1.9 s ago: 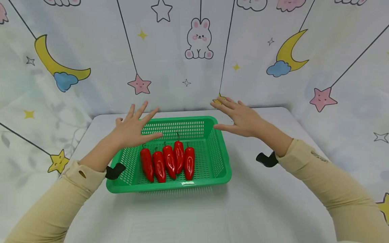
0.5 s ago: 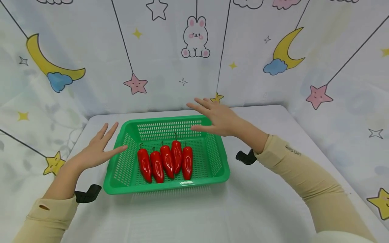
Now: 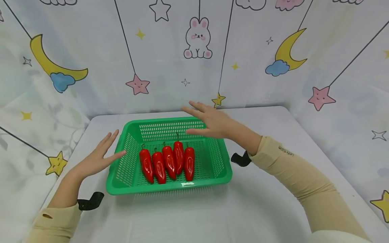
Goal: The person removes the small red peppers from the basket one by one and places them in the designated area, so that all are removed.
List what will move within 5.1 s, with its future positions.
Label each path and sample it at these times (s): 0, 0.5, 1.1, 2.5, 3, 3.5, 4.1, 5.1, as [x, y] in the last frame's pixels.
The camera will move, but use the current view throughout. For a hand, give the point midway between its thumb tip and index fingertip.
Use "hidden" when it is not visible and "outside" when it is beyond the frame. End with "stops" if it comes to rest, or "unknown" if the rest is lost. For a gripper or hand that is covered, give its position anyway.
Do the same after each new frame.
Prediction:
left hand: [120, 141] [120, 145] [124, 144] [125, 145] stops

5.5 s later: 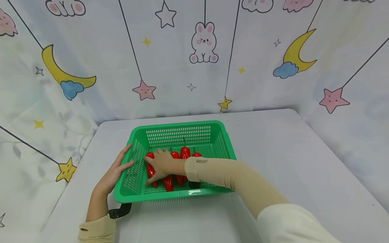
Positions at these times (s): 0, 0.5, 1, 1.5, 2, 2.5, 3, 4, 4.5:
small red pepper: [151, 170] [150, 167] [150, 160] [154, 157] [160, 150] [167, 146] [174, 146] [194, 145] [208, 143]
right hand: [144, 171] [144, 167] [143, 162] [146, 158] [152, 152] [160, 148] [167, 148] [187, 145] [201, 143]

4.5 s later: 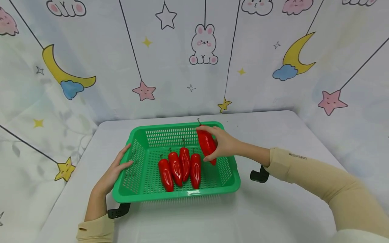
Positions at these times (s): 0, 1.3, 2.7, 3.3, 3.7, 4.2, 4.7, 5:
small red pepper: [207, 144] [234, 141] [248, 146] [246, 153] [245, 156] stops
right hand: [201, 144] [229, 140] [244, 145] [242, 152] [241, 155] [241, 156] stops

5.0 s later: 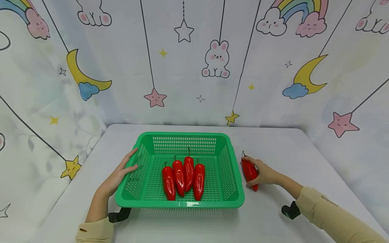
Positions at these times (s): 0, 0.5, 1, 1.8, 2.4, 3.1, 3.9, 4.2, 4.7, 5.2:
right hand: [246, 172] [245, 172] [247, 172] [252, 164] [251, 155] [244, 151] [234, 148] [228, 148] [219, 149] [207, 149]

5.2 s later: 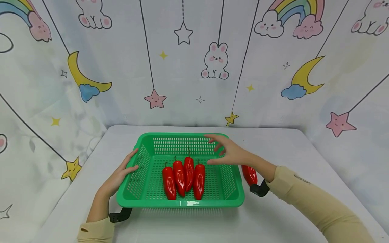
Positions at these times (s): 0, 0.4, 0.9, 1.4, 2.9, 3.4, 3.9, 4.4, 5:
right hand: [207, 149] [199, 149] [190, 149] [179, 153] [162, 168] [160, 175] [160, 178] [158, 181] [158, 185]

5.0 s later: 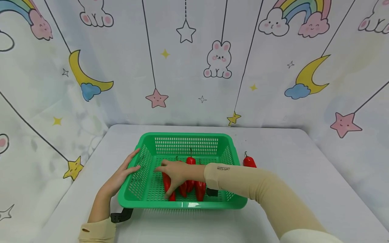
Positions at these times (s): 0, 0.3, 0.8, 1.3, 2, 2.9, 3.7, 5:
small red pepper: [168, 184] [168, 184] [166, 185] [165, 185] [163, 180] [168, 168] [184, 161] [204, 157]
right hand: [159, 185] [158, 186] [160, 185] [159, 186] [156, 180] [160, 167] [175, 158] [195, 152]

